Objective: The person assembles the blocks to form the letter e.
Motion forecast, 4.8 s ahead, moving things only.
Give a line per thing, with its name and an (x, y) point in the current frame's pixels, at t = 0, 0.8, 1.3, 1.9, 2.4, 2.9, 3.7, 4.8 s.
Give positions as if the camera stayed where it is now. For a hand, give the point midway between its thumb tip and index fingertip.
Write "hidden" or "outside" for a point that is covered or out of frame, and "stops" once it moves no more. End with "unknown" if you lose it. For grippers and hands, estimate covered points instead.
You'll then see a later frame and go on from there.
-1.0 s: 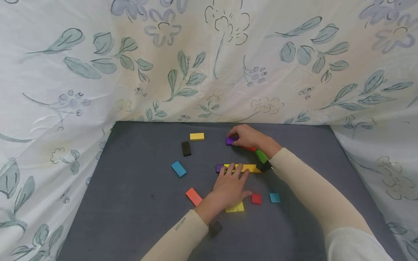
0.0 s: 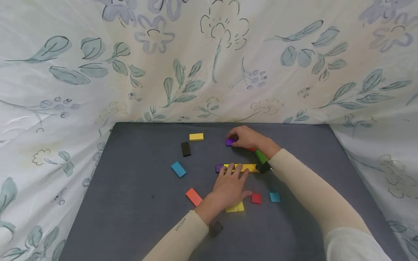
right hand: (231, 142) (230, 142) (231, 140) (244, 136) (255, 137) (256, 149) (244, 173) (242, 177)

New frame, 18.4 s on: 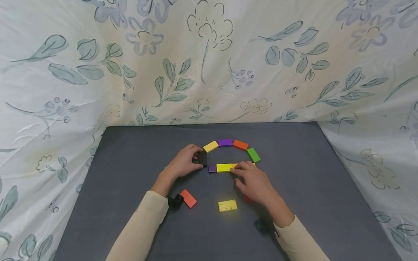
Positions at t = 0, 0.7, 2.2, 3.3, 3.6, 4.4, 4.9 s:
left hand: (204, 159) (205, 160) (203, 158) (169, 162) (167, 166) (171, 174) (171, 175)

